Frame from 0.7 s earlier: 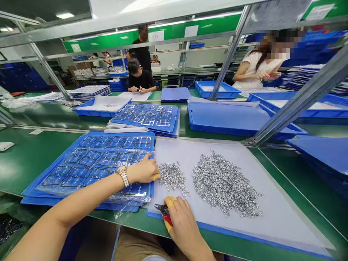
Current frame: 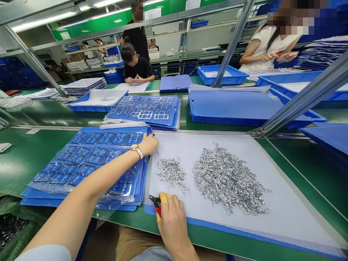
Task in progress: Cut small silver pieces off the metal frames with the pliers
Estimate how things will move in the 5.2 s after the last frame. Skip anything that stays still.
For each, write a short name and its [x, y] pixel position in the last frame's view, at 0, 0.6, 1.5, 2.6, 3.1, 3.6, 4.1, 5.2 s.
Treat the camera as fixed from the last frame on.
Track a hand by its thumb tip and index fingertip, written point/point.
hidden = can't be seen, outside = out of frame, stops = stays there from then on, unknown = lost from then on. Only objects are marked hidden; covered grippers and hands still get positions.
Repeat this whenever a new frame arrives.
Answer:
red-handled cutting pliers: [157, 204] [215, 202] [285, 206] [180, 191] [179, 193] [182, 177] [175, 173] [179, 168]
white foam sheet: [223, 185] [250, 183] [223, 183] [216, 173] stops
silver metal grid frame: [122, 184] [122, 184] [122, 184] [122, 184] [121, 183] [160, 177] [171, 156] [171, 159]
left hand: [156, 150]/[156, 146] [183, 132]/[182, 131] [179, 184]/[185, 162] [130, 197]/[135, 168] [124, 198]/[127, 171] [164, 189]/[165, 167] [169, 153]/[170, 146] [164, 148]/[173, 146]
right hand: [165, 209]/[159, 193] [215, 199]/[216, 185] [284, 206]/[287, 202] [177, 194]/[174, 179] [177, 194]/[176, 180] [171, 177]/[174, 169] [180, 171]/[176, 162] [180, 167]/[180, 158]

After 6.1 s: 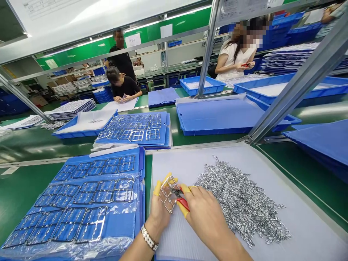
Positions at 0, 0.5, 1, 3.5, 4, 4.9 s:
right hand: [184, 198]/[181, 185] [183, 193]/[182, 184] [188, 197]/[187, 186] [165, 221]/[157, 211] [181, 205]/[178, 196] [175, 202]/[173, 189]

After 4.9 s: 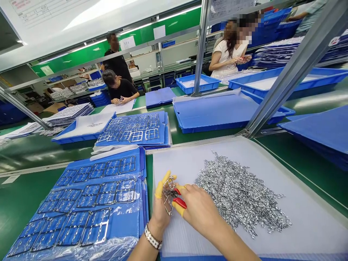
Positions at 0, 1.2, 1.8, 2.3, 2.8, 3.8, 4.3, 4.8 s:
red-handled cutting pliers: [178, 198] [181, 191] [181, 193] [186, 200] [183, 199] [183, 209] [192, 210] [201, 210]
silver metal grid frame: [169, 194] [170, 195] [172, 195] [168, 195] [169, 196] [170, 195] [166, 215] [134, 221]
left hand: [163, 181]/[169, 173] [160, 180]/[172, 175] [161, 181]/[172, 175] [156, 179]/[169, 173] [155, 180]/[167, 174] [156, 181]/[167, 174] [181, 235]/[175, 195] [123, 206]/[131, 180]
right hand: [177, 199]/[175, 187] [182, 191]/[185, 189] [183, 192]/[185, 190] [188, 200]/[189, 197] [189, 199]/[188, 198] [189, 209]/[186, 205] unknown

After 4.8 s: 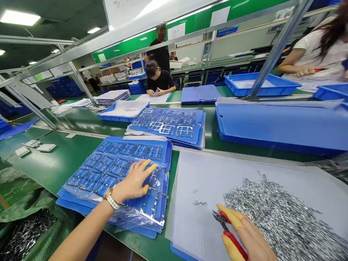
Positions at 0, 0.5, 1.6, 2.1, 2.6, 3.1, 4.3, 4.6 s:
red-handled cutting pliers: [231, 226] [247, 234] [223, 206] [238, 225] [235, 199] [219, 200] [205, 206] [215, 201]
silver metal grid frame: [152, 176] [149, 168] [200, 199] [212, 214] [211, 189] [200, 185] [197, 193] [198, 195]
left hand: [146, 185]/[158, 167] [155, 173]/[156, 148] [193, 177]/[201, 174] [202, 187]/[224, 196] [192, 180]/[193, 164] [186, 167]/[200, 162] [188, 174]/[202, 175] [188, 174]/[205, 178]

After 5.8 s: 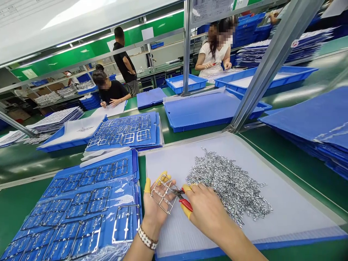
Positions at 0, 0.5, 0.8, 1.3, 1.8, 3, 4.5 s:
red-handled cutting pliers: [183, 198] [179, 197] [179, 205] [174, 206] [186, 185] [172, 199] [176, 190]
silver metal grid frame: [164, 194] [163, 193] [162, 192] [162, 191] [179, 203] [164, 190] [165, 193]
left hand: [151, 176]/[164, 172] [151, 177]/[163, 172] [148, 177]/[161, 173] [147, 178]/[160, 173] [188, 213]/[176, 181] [149, 178]/[162, 172] [153, 179]/[166, 173]
right hand: [187, 199]/[185, 193] [187, 197]/[184, 195] [183, 205]/[181, 196] [183, 208]/[178, 203] [176, 180]/[178, 180] [174, 199]/[172, 192] [178, 191]/[178, 186]

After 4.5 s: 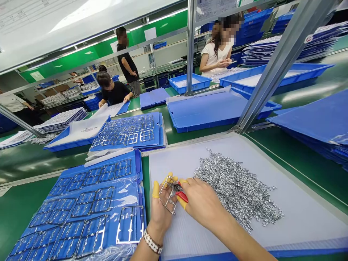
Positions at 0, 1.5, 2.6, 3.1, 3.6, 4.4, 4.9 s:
red-handled cutting pliers: [180, 192] [184, 198] [195, 204] [194, 206] [193, 208] [187, 205] [182, 208]
silver metal grid frame: [169, 194] [168, 194] [170, 199] [125, 225] [126, 221] stops
silver metal grid frame: [102, 199] [102, 199] [102, 199] [102, 199] [103, 202] [160, 208] [168, 197]
left hand: [157, 180]/[170, 174] [155, 179]/[169, 175] [159, 188]/[170, 178] [127, 225]/[126, 196] [106, 212]/[114, 184] [144, 178]/[158, 167] [158, 175]/[167, 170]
right hand: [182, 193]/[182, 188] [191, 200]/[189, 197] [195, 204]/[190, 191] unknown

